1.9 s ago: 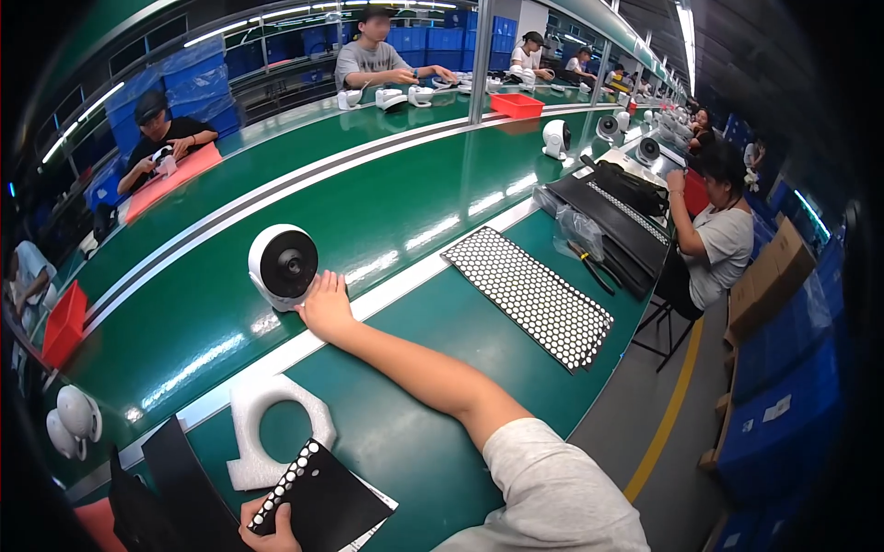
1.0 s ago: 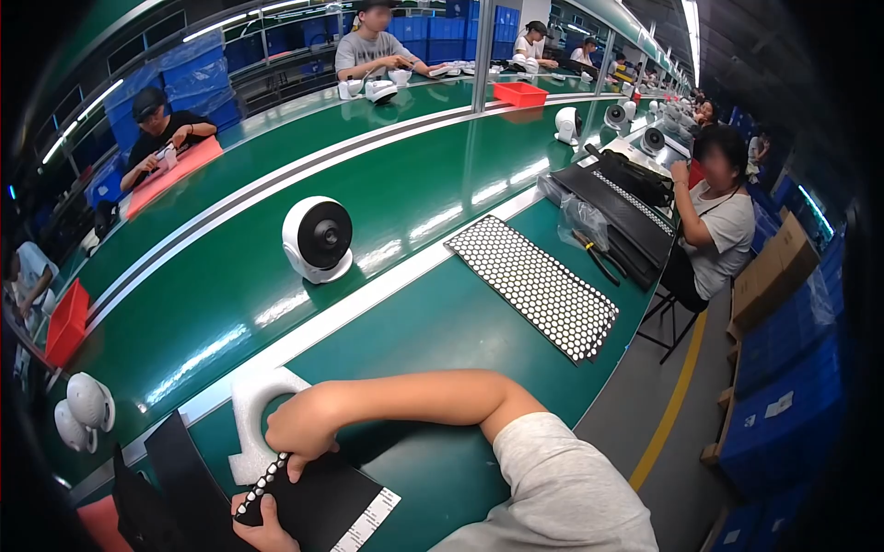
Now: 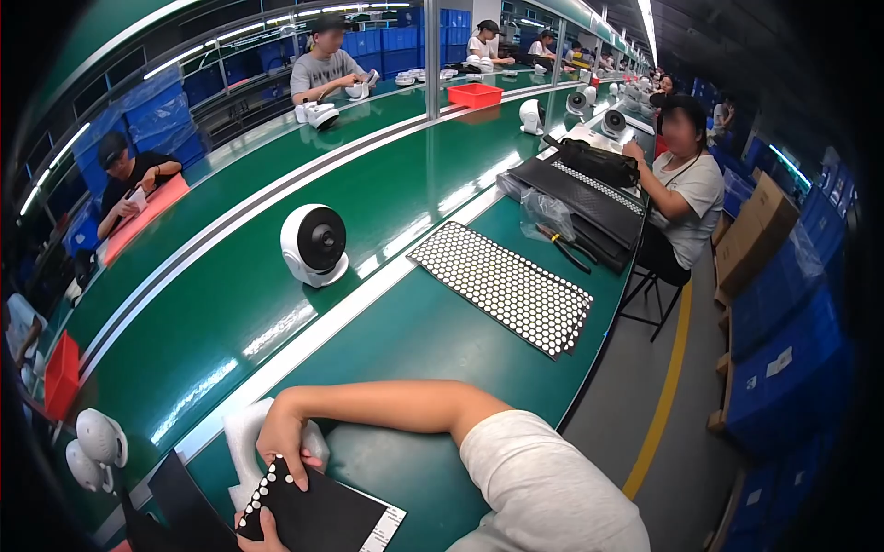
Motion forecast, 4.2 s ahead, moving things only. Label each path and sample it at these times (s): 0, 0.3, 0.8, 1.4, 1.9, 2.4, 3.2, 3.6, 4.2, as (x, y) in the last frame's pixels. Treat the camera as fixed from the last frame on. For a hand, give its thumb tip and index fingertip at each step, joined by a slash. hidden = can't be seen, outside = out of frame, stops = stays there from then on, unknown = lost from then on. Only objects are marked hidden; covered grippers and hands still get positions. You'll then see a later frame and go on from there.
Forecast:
black sheet of adhesive pads: (322, 512) (320, 512) (318, 513) (316, 511) (316, 512) (315, 511) (314, 515) (319, 516) (337, 525)
white round desk fan: (101, 436) (101, 436) (101, 436) (101, 436) (101, 436) (101, 436) (101, 436) (101, 436) (140, 399)
right hand: (312, 489)/(309, 476) (301, 487)/(301, 475) (295, 487)/(301, 474) (292, 485)/(301, 474) (293, 486)/(299, 473) (291, 486)/(300, 474) (270, 456)/(317, 462) (190, 416)/(196, 403) (170, 340)/(173, 368)

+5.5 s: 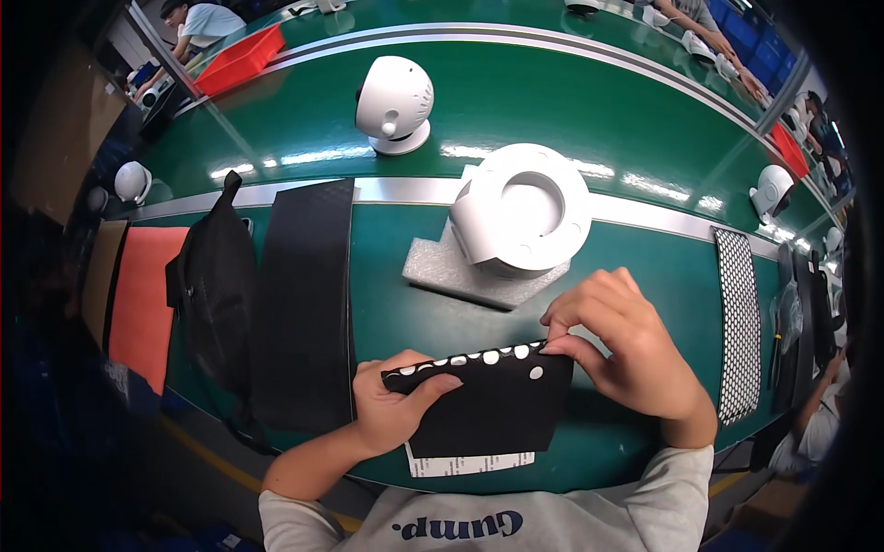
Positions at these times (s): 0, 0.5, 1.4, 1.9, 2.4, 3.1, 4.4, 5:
black sheet of adhesive pads: (483, 404) (474, 393) (477, 385) (470, 385) (472, 387) (471, 388) (481, 397) (467, 407)
white round desk fan: (521, 214) (521, 214) (521, 214) (521, 214) (521, 214) (516, 240) (519, 287) (519, 287)
left hand: (454, 375)/(442, 373) (443, 363)/(429, 362) (429, 344)/(428, 346) (453, 343)/(446, 355) (458, 345)/(448, 357) (458, 350)/(449, 359) (460, 396)/(440, 382) (457, 401)/(428, 389)
right hand: (556, 351)/(567, 335) (552, 366)/(561, 343) (557, 357)/(546, 337) (509, 154)/(512, 97) (511, 178)/(502, 126) (528, 207)/(537, 101) (536, 405)/(553, 305) (525, 383)/(519, 349)

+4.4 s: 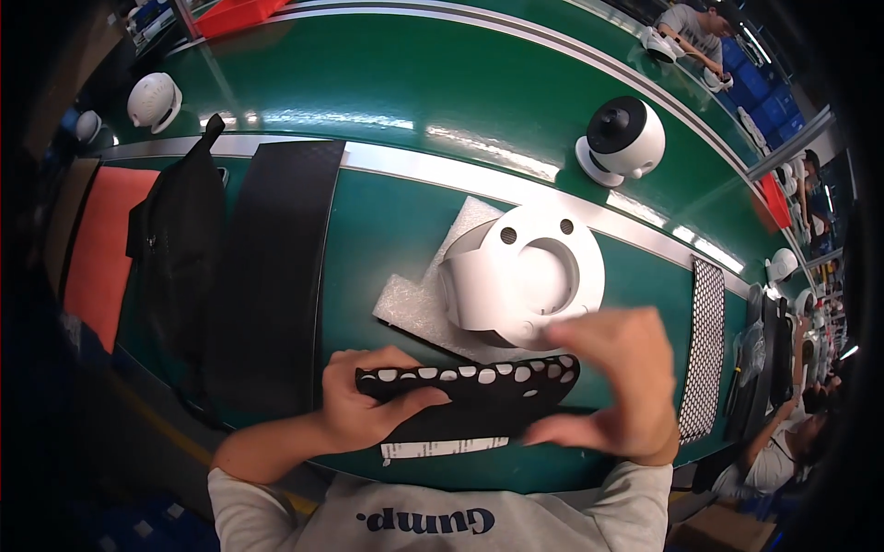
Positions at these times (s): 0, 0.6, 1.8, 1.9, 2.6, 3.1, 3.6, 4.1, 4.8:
black sheet of adhesive pads: (467, 400) (453, 410) (452, 408) (451, 408) (457, 406) (454, 398) (438, 397) (445, 391) (439, 385)
left hand: (445, 397)/(424, 381) (439, 402)/(407, 385) (447, 390)/(426, 383) (450, 389)/(431, 381) (447, 385)/(422, 380) (443, 373)/(426, 368) (444, 374)/(429, 367) (442, 370)/(425, 364) (436, 365)/(419, 357)
right hand: (534, 417)/(570, 319) (519, 392)/(522, 358) (538, 350)/(514, 298) (538, 368)/(501, 346) (587, 337)/(584, 324) (595, 363)/(596, 302) (517, 377)/(515, 337) (539, 334)/(536, 328) (522, 328)/(517, 318)

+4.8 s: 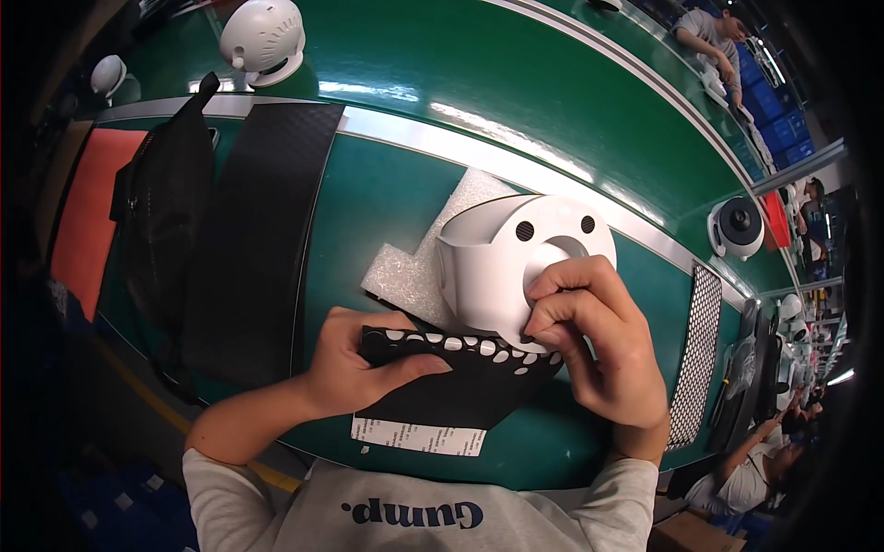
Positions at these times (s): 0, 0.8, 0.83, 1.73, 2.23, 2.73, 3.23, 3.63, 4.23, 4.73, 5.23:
black sheet of adhesive pads: (445, 386) (432, 378) (432, 379) (428, 394) (432, 379) (456, 413) (454, 403) (443, 415) (468, 412) (449, 421) (444, 401)
white round desk fan: (525, 270) (525, 270) (525, 270) (656, 139) (651, 146) (726, 202) stops
white round desk fan: (262, 40) (262, 40) (262, 40) (262, 40) (262, 40) (262, 40) (467, 54) (554, 289) (530, 237) stops
left hand: (443, 365)/(425, 354) (433, 355)/(419, 346) (432, 354)/(418, 345) (401, 355)/(395, 332) (408, 343)/(389, 321) (460, 379)/(449, 368) (432, 370)/(411, 353) (407, 392)/(374, 356) (457, 392)/(450, 366) (437, 381)/(440, 374) (438, 366)/(440, 349)
right hand: (543, 334)/(543, 324) (534, 367)/(529, 330) (537, 378)/(530, 328) (638, 201)/(654, 194) (604, 181)/(602, 179) (448, 149)/(438, 139) (469, 39)/(456, 75) (607, 275)/(557, 295) (512, 403)/(529, 375) (482, 411)/(460, 373) (467, 391)/(456, 363)

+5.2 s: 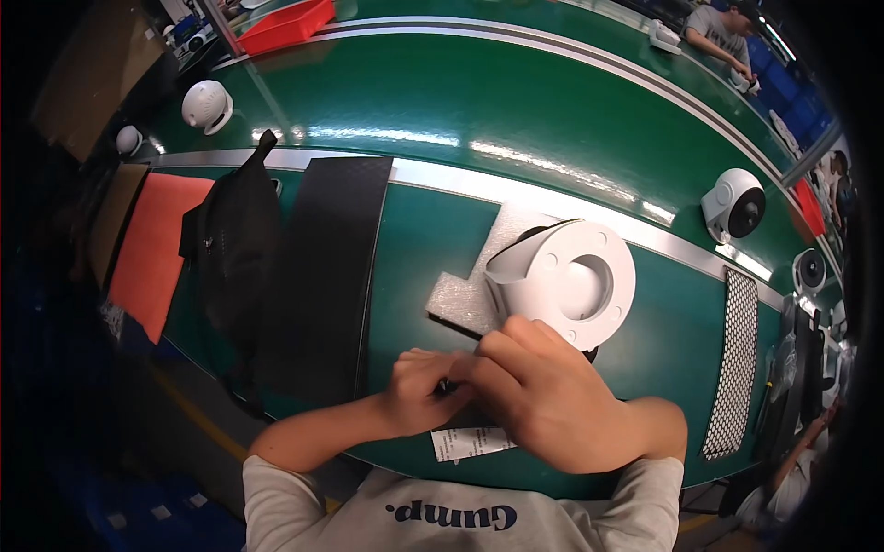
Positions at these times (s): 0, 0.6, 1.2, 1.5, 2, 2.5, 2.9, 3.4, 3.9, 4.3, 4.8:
black sheet of adhesive pads: (477, 414) (507, 376) (514, 369) (516, 368) (516, 365) (520, 366) (521, 368) (503, 384) (494, 382) (507, 376) (515, 364)
left hand: (475, 386)/(476, 369) (487, 358)/(485, 346) (494, 350)/(489, 337) (497, 348)/(492, 335) (498, 347)/(492, 334) (492, 347)/(491, 338) (496, 348)/(493, 334) (501, 362)/(489, 352) (481, 353)/(476, 351) (498, 365)/(487, 356) (503, 344)/(491, 344)
right hand: (495, 402)/(484, 375) (563, 245)/(558, 191) (573, 240)/(579, 153) (568, 241)/(559, 165) (573, 244)/(560, 207) (606, 215)/(598, 212) (607, 232)/(608, 211) (537, 361)/(539, 320) (521, 355)/(503, 330) (553, 378)/(544, 361) (591, 305)/(595, 239)

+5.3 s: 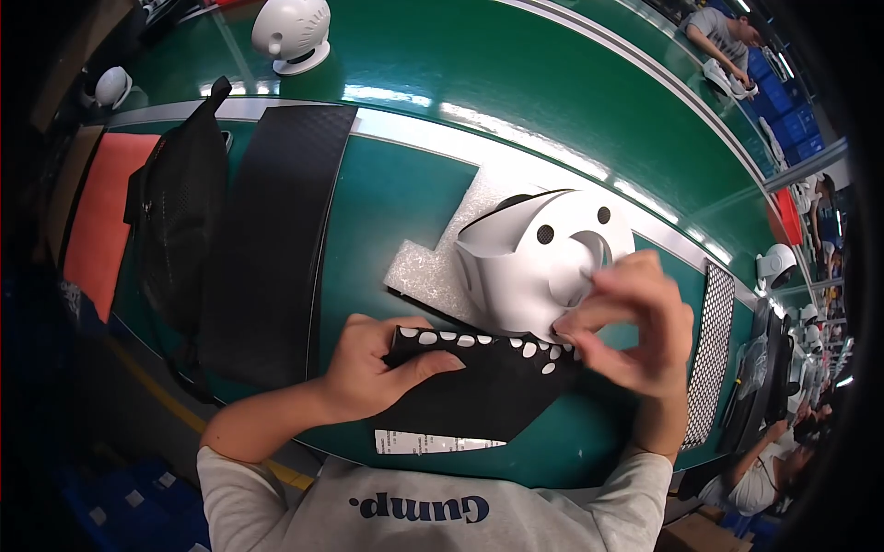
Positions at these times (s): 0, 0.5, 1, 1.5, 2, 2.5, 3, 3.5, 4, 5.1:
black sheet of adhesive pads: (467, 386) (465, 384) (458, 380) (445, 378) (414, 367) (419, 363) (432, 377) (436, 378) (426, 399) (378, 353)
white round desk fan: (544, 265) (544, 265) (544, 265) (529, 244) (633, 132) (617, 106) (685, 155) stops
white round desk fan: (291, 33) (291, 33) (291, 33) (291, 33) (291, 33) (291, 33) (291, 33) (489, 51) (521, 285) (438, 232)
left hand: (457, 363)/(447, 353) (447, 353)/(437, 348) (440, 345)/(426, 345) (405, 337)/(386, 322) (375, 317)/(380, 303) (378, 315)/(369, 306) (418, 341)/(413, 328) (414, 341)/(402, 328) (378, 378)/(384, 349) (387, 329)/(386, 312)
right hand: (584, 316)/(598, 262) (622, 288)/(623, 280) (605, 290)/(609, 296) (546, 164)/(540, 164) (570, 167)/(598, 149) (575, 157)/(576, 153) (404, 106)/(407, 88) (484, 58)/(501, 47) (569, 268)/(559, 244) (424, 340)/(415, 315)

